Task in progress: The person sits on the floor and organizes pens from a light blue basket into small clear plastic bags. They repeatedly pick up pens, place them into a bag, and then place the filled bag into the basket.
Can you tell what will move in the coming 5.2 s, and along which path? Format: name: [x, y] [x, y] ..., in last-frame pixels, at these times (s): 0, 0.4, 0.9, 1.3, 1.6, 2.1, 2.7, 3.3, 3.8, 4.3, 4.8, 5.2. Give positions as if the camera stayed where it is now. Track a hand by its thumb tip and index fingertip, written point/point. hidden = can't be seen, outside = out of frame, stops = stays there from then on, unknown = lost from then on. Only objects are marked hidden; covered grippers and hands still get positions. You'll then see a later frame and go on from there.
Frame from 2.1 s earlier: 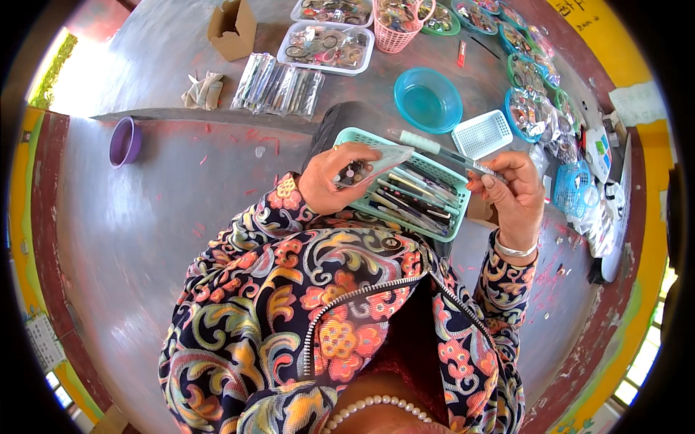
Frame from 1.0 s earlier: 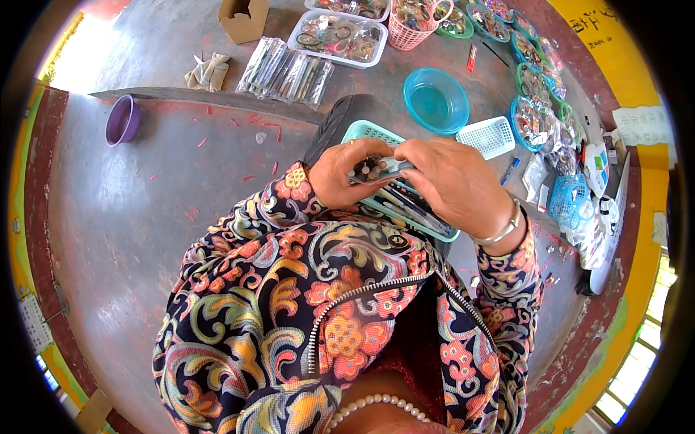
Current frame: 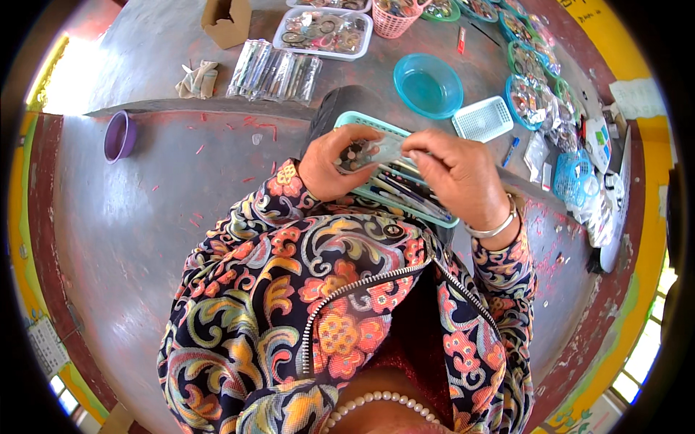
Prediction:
clear plastic bag of pens: [369, 152] [367, 154] [367, 153] [366, 152] [367, 153] [371, 159] [360, 162] [364, 158] [372, 159] [383, 154] stops
white and dark blue pen: hidden hidden hidden [451, 176] [452, 168] [446, 149] [382, 150] hidden hidden hidden hidden hidden
left hand: [372, 169]/[376, 136] [368, 166]/[375, 139] [368, 165]/[374, 138] [363, 163]/[370, 138] [367, 166]/[372, 139] [368, 170]/[377, 144] [374, 175]/[376, 138] [370, 168]/[379, 142] [358, 171]/[370, 156] [367, 175]/[376, 165] stops
right hand: [415, 156]/[411, 146] [442, 209]/[443, 208] [446, 214]/[449, 207] [486, 190]/[481, 181] [499, 185]/[488, 174] [485, 161]/[488, 143] [384, 160]/[383, 144] [408, 167]/[398, 150] [412, 174]/[407, 166] [419, 171]/[415, 160] [463, 176]/[463, 169] [447, 198]/[449, 188]

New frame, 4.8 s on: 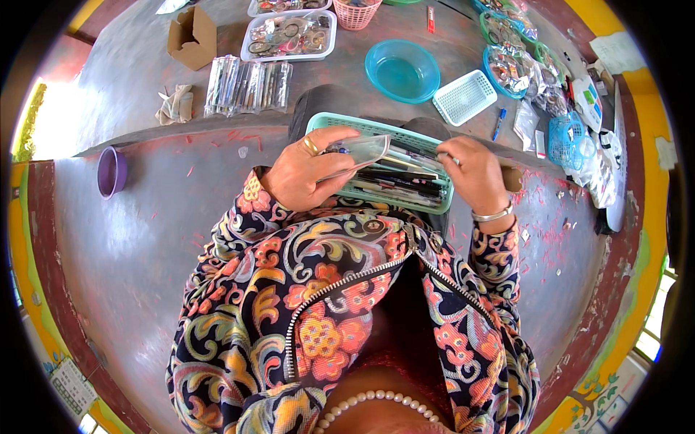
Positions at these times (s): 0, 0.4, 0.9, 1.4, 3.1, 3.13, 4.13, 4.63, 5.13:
black pen: hidden hidden [428, 153] [449, 137] [352, 148] [352, 148] hidden hidden hidden
mint green pen: hidden hidden hidden hidden hidden hidden hidden [409, 174] [430, 160]
left hand: [349, 174]/[351, 165] [345, 173]/[349, 163] [344, 171]/[349, 162] [341, 171]/[348, 162] [344, 167]/[351, 159] [344, 167]/[350, 158] [342, 167]/[352, 149] stops
right hand: [444, 158]/[443, 151] [433, 182]/[434, 172] [471, 159]/[467, 154] [481, 155]/[475, 152] [367, 151]/[366, 153] [368, 150]/[364, 150] [436, 179]/[433, 170] [437, 190]/[439, 179] [458, 163]/[454, 158]

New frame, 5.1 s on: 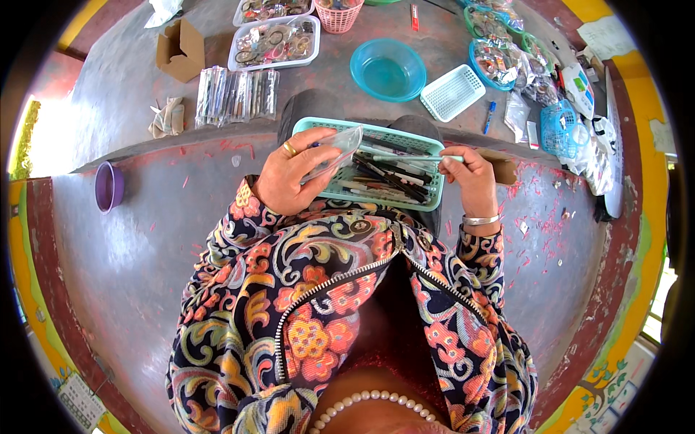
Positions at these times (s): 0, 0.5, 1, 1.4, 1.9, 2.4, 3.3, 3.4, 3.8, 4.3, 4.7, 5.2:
mint green pen: [418, 158] [434, 139] [412, 134] [392, 143] [340, 141] hidden hidden hidden hidden hidden hidden hidden
right hand: [446, 159]/[442, 155] [471, 145]/[456, 144] [459, 141]/[457, 123] [425, 152]/[428, 132] [360, 146]/[350, 135] [360, 133]/[359, 121] [364, 132]/[368, 131] [365, 132]/[368, 131] [379, 133]/[379, 130] [415, 178]/[419, 172] [410, 178]/[415, 171] [423, 169]/[427, 161]

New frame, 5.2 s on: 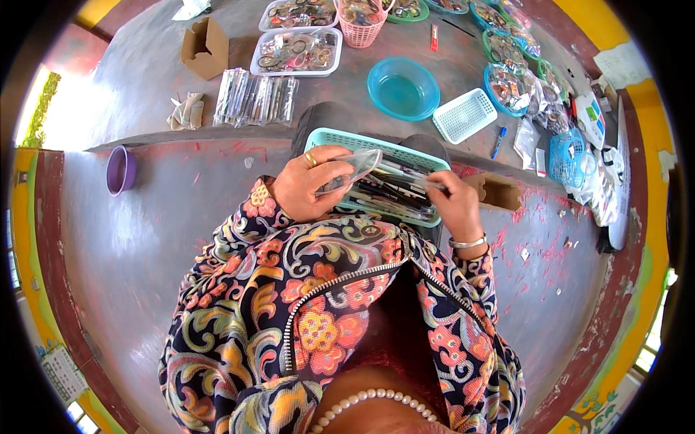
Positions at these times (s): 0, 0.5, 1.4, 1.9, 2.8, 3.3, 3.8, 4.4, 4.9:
translucent gray pen: [415, 181] [454, 167] [476, 169] [473, 171] [460, 164] [468, 168] [438, 154] [381, 149] [357, 160]
right hand: [428, 188]/[432, 180] [479, 182]/[477, 169] [495, 175]/[489, 163] [490, 188]/[474, 154] [465, 186]/[483, 140] [452, 181]/[454, 149] [434, 161]/[451, 130] [401, 154]/[405, 140] [373, 168]/[367, 153]

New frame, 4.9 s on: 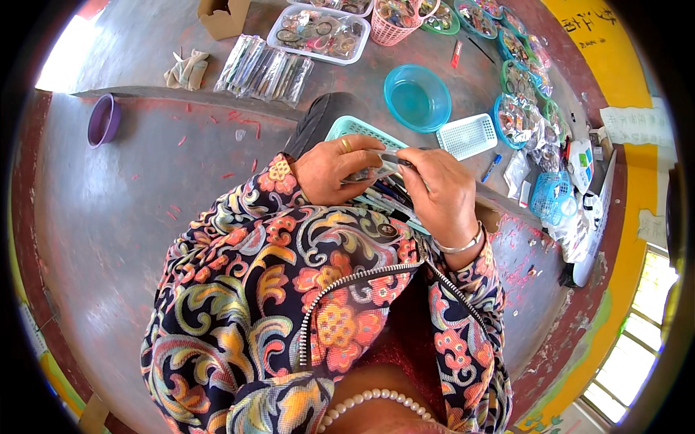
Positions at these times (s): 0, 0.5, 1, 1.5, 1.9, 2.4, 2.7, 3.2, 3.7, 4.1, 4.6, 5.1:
clear plastic bag of pens: [371, 167] [367, 167] [370, 162] [378, 165] [381, 154] [381, 156] [381, 156] [379, 155] [378, 156] [377, 156] [379, 159] [376, 169]
dark gray pen: hidden hidden hidden hidden hidden hidden hidden [414, 178] [437, 171] [460, 170] [465, 172] [414, 168]
left hand: [367, 179]/[378, 163] [371, 177]/[381, 156] [367, 173]/[384, 145] [372, 175]/[382, 150] [373, 175]/[378, 150] [371, 172]/[380, 148] [373, 173]/[380, 149] [369, 172]/[378, 149] [371, 172]/[380, 148] [368, 172]/[379, 148] [368, 175]/[378, 153] [370, 182]/[379, 158]
right hand: [406, 171]/[406, 155] [393, 159]/[391, 151] [393, 152]/[388, 147] [403, 156]/[396, 150] [429, 151]/[426, 141] [429, 187]/[430, 183] [427, 191]/[431, 184] [430, 194]/[435, 184] [473, 185]/[468, 179] [483, 185]/[471, 183] [507, 195]/[502, 179] [425, 182]/[431, 166]

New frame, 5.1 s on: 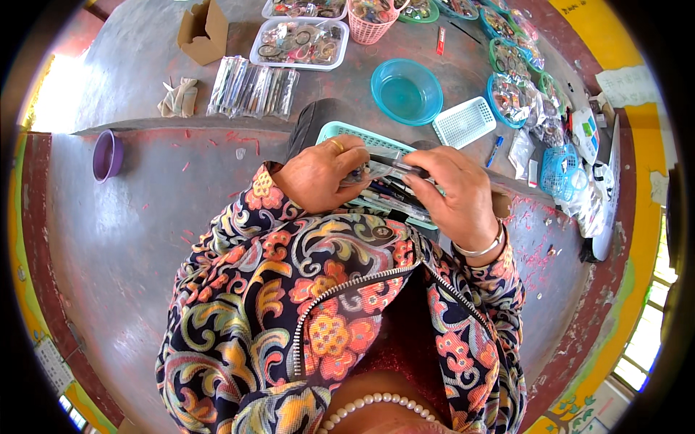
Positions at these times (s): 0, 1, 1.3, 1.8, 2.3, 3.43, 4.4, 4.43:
clear plastic bag of pens: [364, 171] [367, 155] stops
light blue pen: hidden hidden hidden hidden [450, 159] [457, 162] [444, 143] [444, 145]
right hand: [412, 178]/[415, 160] [427, 173]/[427, 172] [425, 179]/[425, 176] [423, 179]/[426, 173] [440, 178]/[438, 172] [467, 167]/[449, 159] [452, 175]/[450, 157] [456, 176]/[455, 160]

